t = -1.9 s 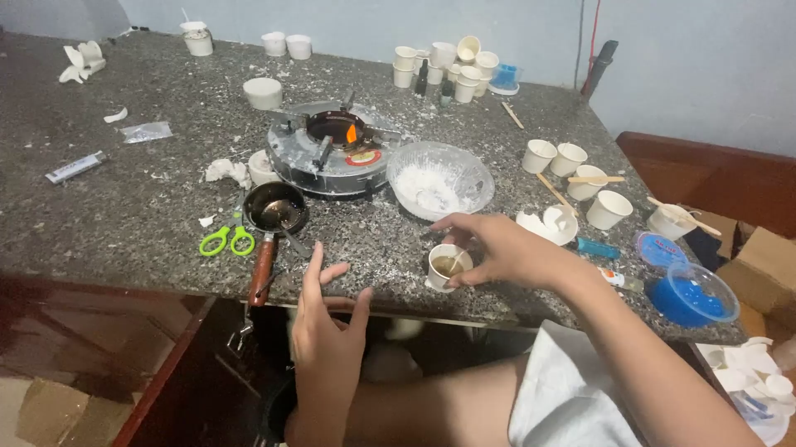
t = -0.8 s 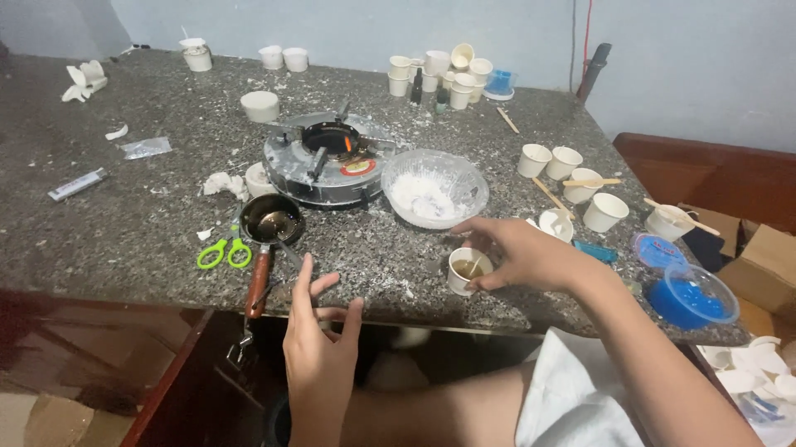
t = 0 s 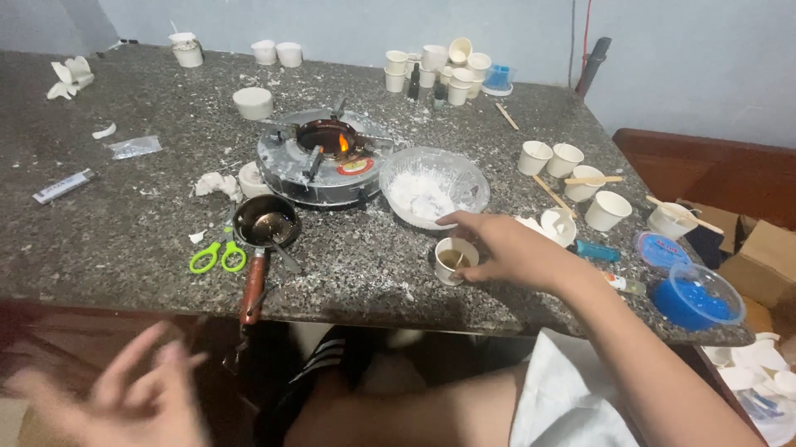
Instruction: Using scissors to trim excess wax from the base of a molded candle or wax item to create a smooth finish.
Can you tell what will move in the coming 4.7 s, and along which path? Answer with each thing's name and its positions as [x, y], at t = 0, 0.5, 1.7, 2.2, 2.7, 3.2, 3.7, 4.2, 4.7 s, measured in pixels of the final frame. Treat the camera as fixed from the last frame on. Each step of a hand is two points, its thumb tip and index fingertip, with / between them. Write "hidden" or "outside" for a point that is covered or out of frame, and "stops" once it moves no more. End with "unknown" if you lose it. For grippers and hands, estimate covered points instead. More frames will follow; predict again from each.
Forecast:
paper cup of melted wax with wick: [454, 261] [450, 267] [412, 284] [435, 273] [490, 268] [472, 263] [434, 266] [405, 266] [426, 277]
left hand: [170, 350]/[123, 338] [31, 416]/[1, 397] [146, 359]/[125, 338] [135, 366]/[110, 345] [158, 352]/[134, 330] [148, 359]/[125, 339] [118, 378]/[98, 357] [97, 392]/[73, 368] [91, 395]/[65, 370]
right hand: [464, 281]/[442, 228] [460, 286]/[441, 229] [416, 299]/[391, 244] [436, 294]/[417, 224] [500, 287]/[472, 218] [480, 278]/[457, 214] [444, 285]/[421, 217] [417, 282]/[389, 221] [432, 299]/[405, 225]

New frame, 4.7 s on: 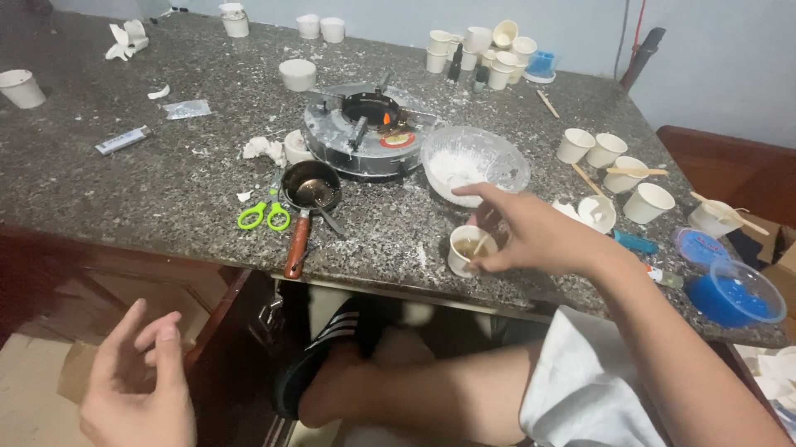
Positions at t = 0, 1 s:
paper cup of melted wax with wick: [470, 250] [430, 253]
right hand: [476, 271]/[452, 198] [425, 273]/[419, 203]

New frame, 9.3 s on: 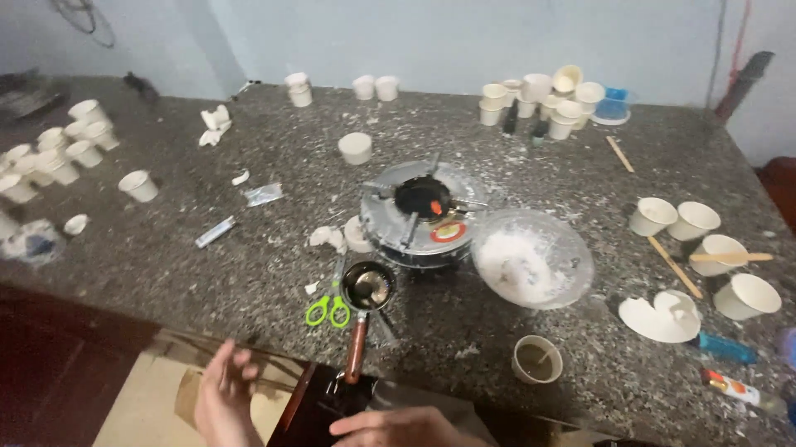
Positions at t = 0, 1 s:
left hand: [220, 357]/[235, 341] [342, 206]/[335, 167]
right hand: [382, 435]/[337, 431] [644, 235]/[625, 204]

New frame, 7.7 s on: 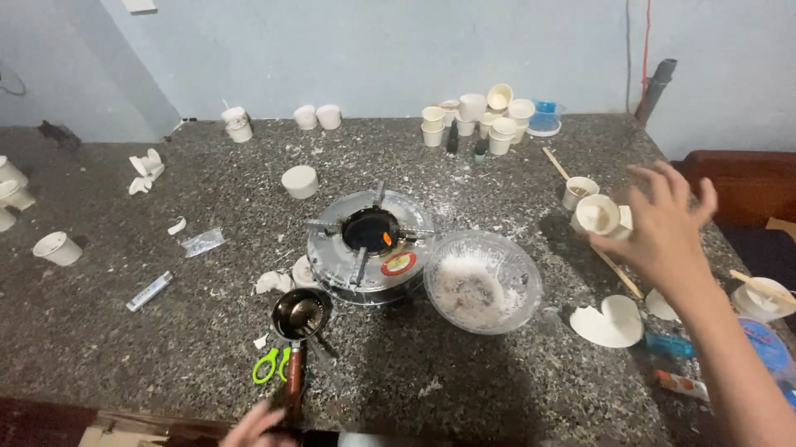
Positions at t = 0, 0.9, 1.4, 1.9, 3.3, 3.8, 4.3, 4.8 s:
paper cup with hardened white candle: [598, 217] [598, 338] [608, 345] [566, 354] [452, 352] [446, 334] [457, 347] [460, 352]
left hand: [262, 446]/[266, 401] [361, 305]/[354, 288] [382, 284]/[383, 277] [398, 268]/[398, 253] [471, 372]/[433, 337] [465, 359]/[426, 318] [461, 360]/[439, 327] [459, 360]/[444, 333]
right hand: [587, 248]/[622, 206] [597, 368]/[615, 316] [604, 377]/[624, 318] [563, 390]/[583, 330] [478, 361]/[489, 327] [486, 347]/[490, 333] [464, 366]/[478, 338] [451, 374]/[475, 339]

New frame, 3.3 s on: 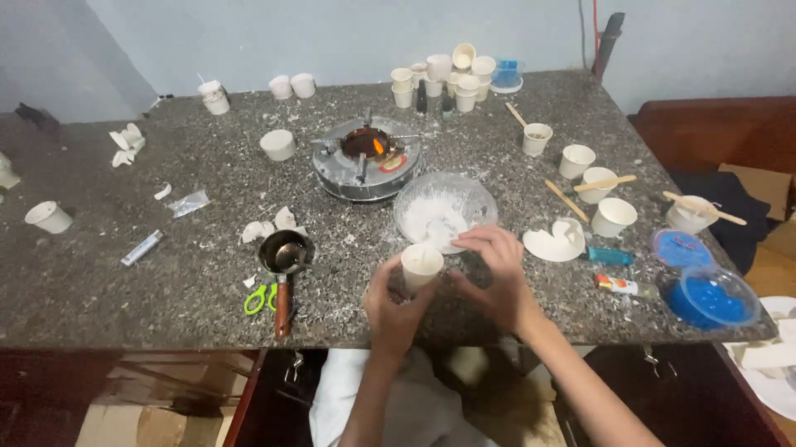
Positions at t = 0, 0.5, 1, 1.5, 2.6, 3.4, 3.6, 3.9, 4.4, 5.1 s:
left hand: [438, 280]/[404, 255] [434, 274]/[399, 243] [431, 276]/[410, 248] [430, 277]/[415, 252] [435, 276]/[431, 254] [438, 278]/[430, 255] [438, 277]/[431, 256] [439, 275]/[431, 257] [434, 273]/[427, 255] [429, 271]/[419, 251]
right hand: [446, 274]/[453, 245] [450, 258]/[452, 244] [432, 275]/[442, 250] [423, 287]/[440, 252] [431, 263]/[438, 265] [428, 266]/[435, 268] [430, 265]/[438, 268] [430, 266]/[437, 268] [430, 267]/[440, 267] [426, 265]/[440, 261]

